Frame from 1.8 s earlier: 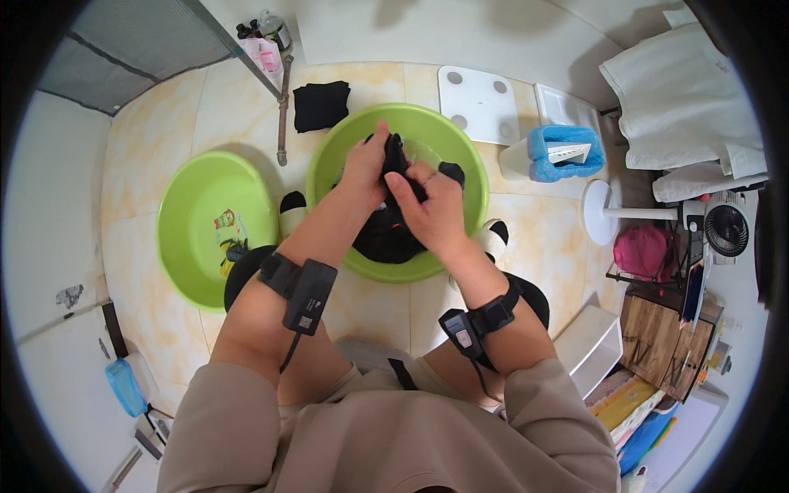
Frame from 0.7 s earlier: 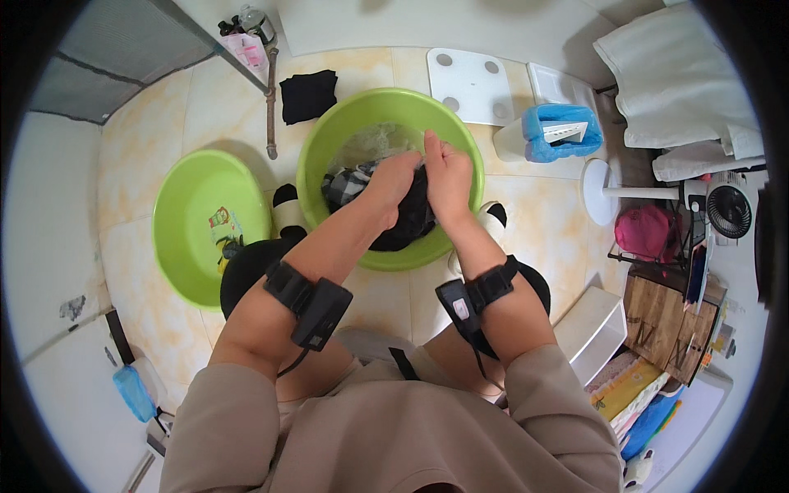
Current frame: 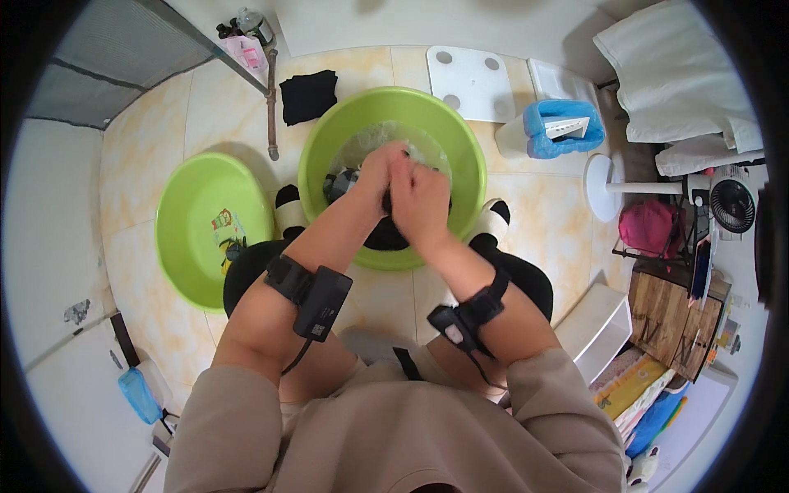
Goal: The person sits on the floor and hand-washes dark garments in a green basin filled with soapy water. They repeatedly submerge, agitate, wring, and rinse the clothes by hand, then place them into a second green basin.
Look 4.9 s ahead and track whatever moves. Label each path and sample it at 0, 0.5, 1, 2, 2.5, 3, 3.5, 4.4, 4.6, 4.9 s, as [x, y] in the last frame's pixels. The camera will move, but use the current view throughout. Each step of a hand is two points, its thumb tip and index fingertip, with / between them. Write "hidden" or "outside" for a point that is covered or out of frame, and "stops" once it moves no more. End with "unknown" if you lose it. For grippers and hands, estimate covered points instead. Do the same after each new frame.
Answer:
black underwear: [390, 197] [421, 190] [426, 187] [407, 160] [424, 175] [415, 171] [405, 159] [401, 144] [394, 146] [398, 155]
left hand: [409, 145]/[419, 157] [417, 154]/[429, 166] [427, 152]/[434, 164] [408, 117]/[412, 122] [410, 127]/[423, 132] [412, 126]/[424, 139] [403, 120]/[406, 121] [348, 120]/[343, 115] [354, 129]/[346, 129] [381, 161]/[373, 141]
right hand: [402, 153]/[406, 176] [424, 139]/[421, 166] [432, 126]/[431, 158] [434, 124]/[414, 134] [434, 113]/[426, 145] [438, 117]/[426, 138] [441, 133]/[419, 140] [462, 121]/[459, 121] [455, 130]/[457, 127] [417, 163]/[419, 155]

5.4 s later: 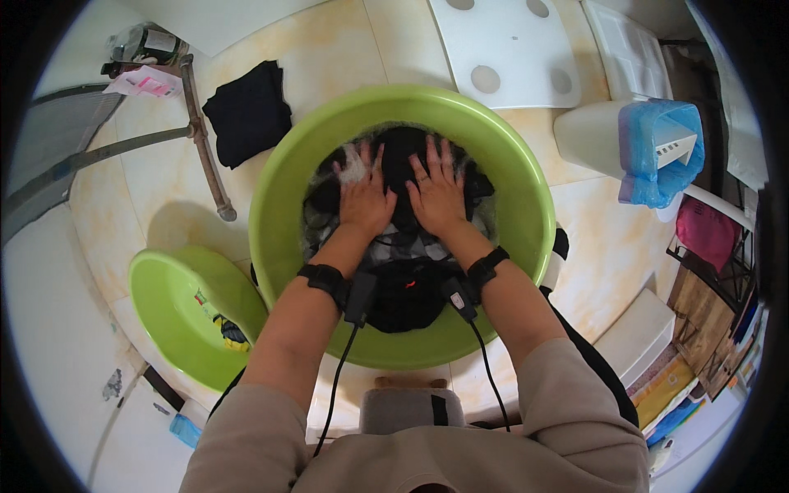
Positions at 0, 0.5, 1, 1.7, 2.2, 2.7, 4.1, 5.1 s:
black underwear: [399, 170] [405, 172] [365, 176] [366, 208] [379, 190] [396, 189] [392, 172] [376, 166]
left hand: [389, 190]/[377, 148] [389, 187]/[375, 159] [338, 171]/[330, 166] [350, 175]/[369, 176] [338, 164]/[322, 168] [354, 185]/[331, 174] [369, 188]/[349, 185] [353, 138]/[354, 143]
right hand: [410, 184]/[413, 158] [430, 189]/[431, 166] [381, 183]/[395, 159] [369, 181]/[384, 172] [426, 182]/[450, 175] [438, 203]/[454, 186] [427, 175]/[444, 156] [366, 180]/[385, 161]

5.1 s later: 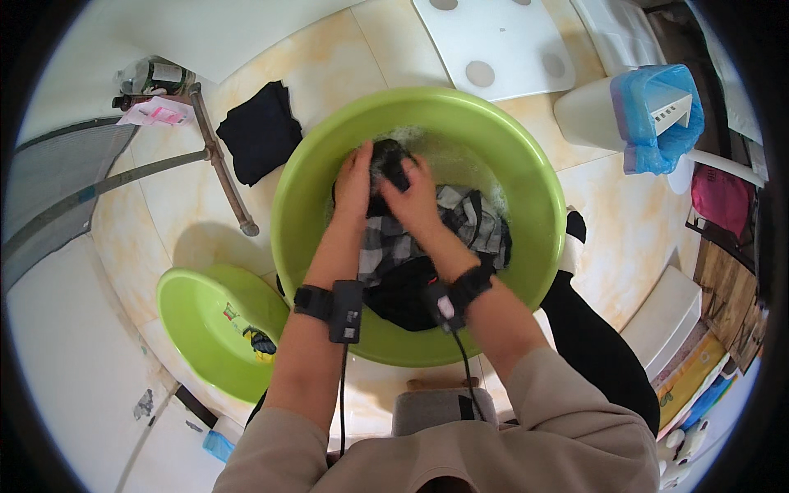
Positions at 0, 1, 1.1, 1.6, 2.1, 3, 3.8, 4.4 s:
black underwear: [387, 170] [401, 173] [400, 173] [358, 186] [399, 188] [372, 189] [384, 169] [413, 187]
left hand: [362, 145]/[364, 151] [379, 173]/[341, 158] [379, 171]/[342, 157] [335, 165]/[362, 156] [366, 172]/[362, 173] [353, 166]/[377, 163] [355, 152]/[383, 153] [391, 166]/[386, 169]
right hand: [379, 184]/[395, 164] [423, 178]/[444, 153] [420, 178]/[438, 153] [339, 227]/[351, 213] [422, 155]/[441, 158] [356, 218]/[374, 212] [377, 194]/[393, 193] [425, 146]/[440, 154]

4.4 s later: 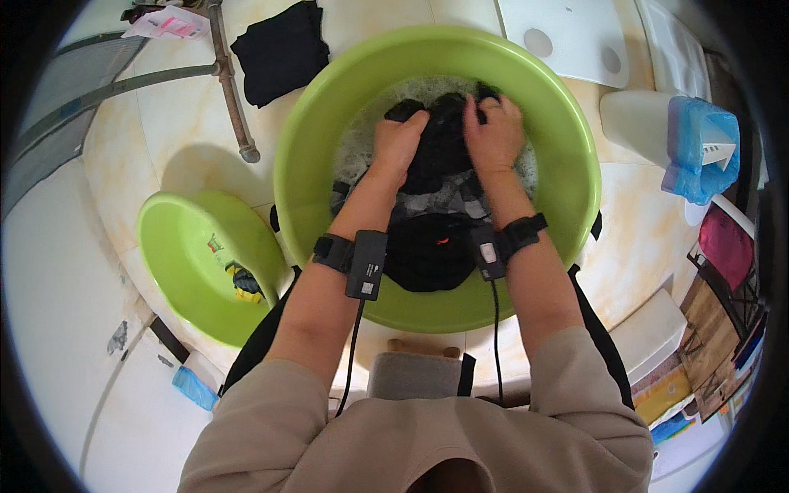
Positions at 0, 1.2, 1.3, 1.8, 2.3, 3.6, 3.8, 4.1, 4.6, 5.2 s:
black underwear: [441, 138] [454, 136] [454, 137] [477, 247] [501, 321] [476, 269] [479, 259] [447, 314] [496, 307] [441, 349]
left hand: [422, 111]/[414, 114] [434, 155]/[398, 115] [434, 177]/[416, 123] [459, 233]/[454, 192] [504, 334]/[460, 310] [468, 209]/[435, 176] [429, 165]/[426, 143] [453, 158]/[474, 159] [491, 212]/[496, 214] [477, 252]/[506, 248]
right hand: [467, 98]/[480, 111] [488, 135]/[494, 119] [484, 160]/[493, 122] [513, 273]/[495, 250] [525, 298]/[543, 270] [501, 277]/[519, 245] [527, 286]/[514, 251] [452, 324]/[465, 298] [534, 298]/[498, 284] [487, 321]/[471, 308]

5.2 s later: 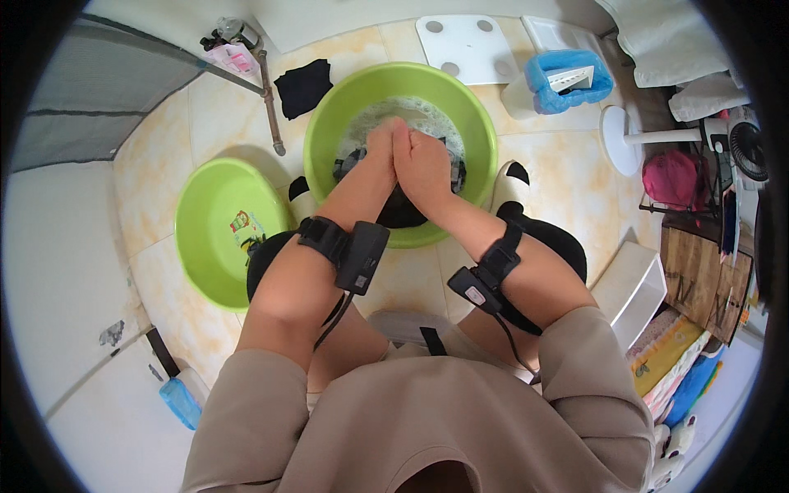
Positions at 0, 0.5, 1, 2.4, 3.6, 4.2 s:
black underwear: [401, 191] [429, 153] [403, 153] [415, 150] [398, 108] [415, 140]
left hand: [404, 123]/[421, 126] [438, 134]/[408, 141] [388, 100]/[389, 103] [438, 153]/[426, 155] [385, 89]/[404, 95] [396, 101]/[405, 105]
right hand: [403, 117]/[407, 146] [428, 101]/[432, 126] [422, 119]/[429, 137] [430, 134]/[436, 136] [404, 98]/[406, 118] [429, 91]/[431, 112]

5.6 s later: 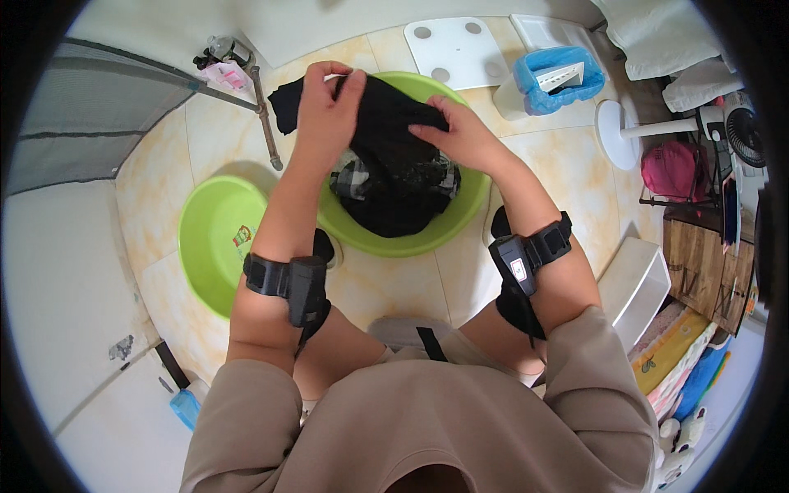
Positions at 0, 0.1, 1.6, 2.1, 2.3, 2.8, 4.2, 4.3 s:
black underwear: [387, 123] [405, 132] [411, 148] [425, 114] [444, 110] [388, 141] [386, 155] [377, 123]
left hand: [363, 74]/[360, 75] [396, 108]/[378, 91] [409, 105]/[427, 116] [439, 173]/[434, 141] [424, 171]/[422, 155] [374, 91]/[393, 102] [382, 98]/[392, 104] [380, 101]/[390, 107]
right hand: [409, 131]/[412, 111] [413, 124]/[417, 103] [398, 86]/[409, 107] [450, 51]/[432, 63] [479, 61]/[472, 58] [384, 125]/[402, 130] [367, 112]/[382, 128] [354, 131]/[370, 143]

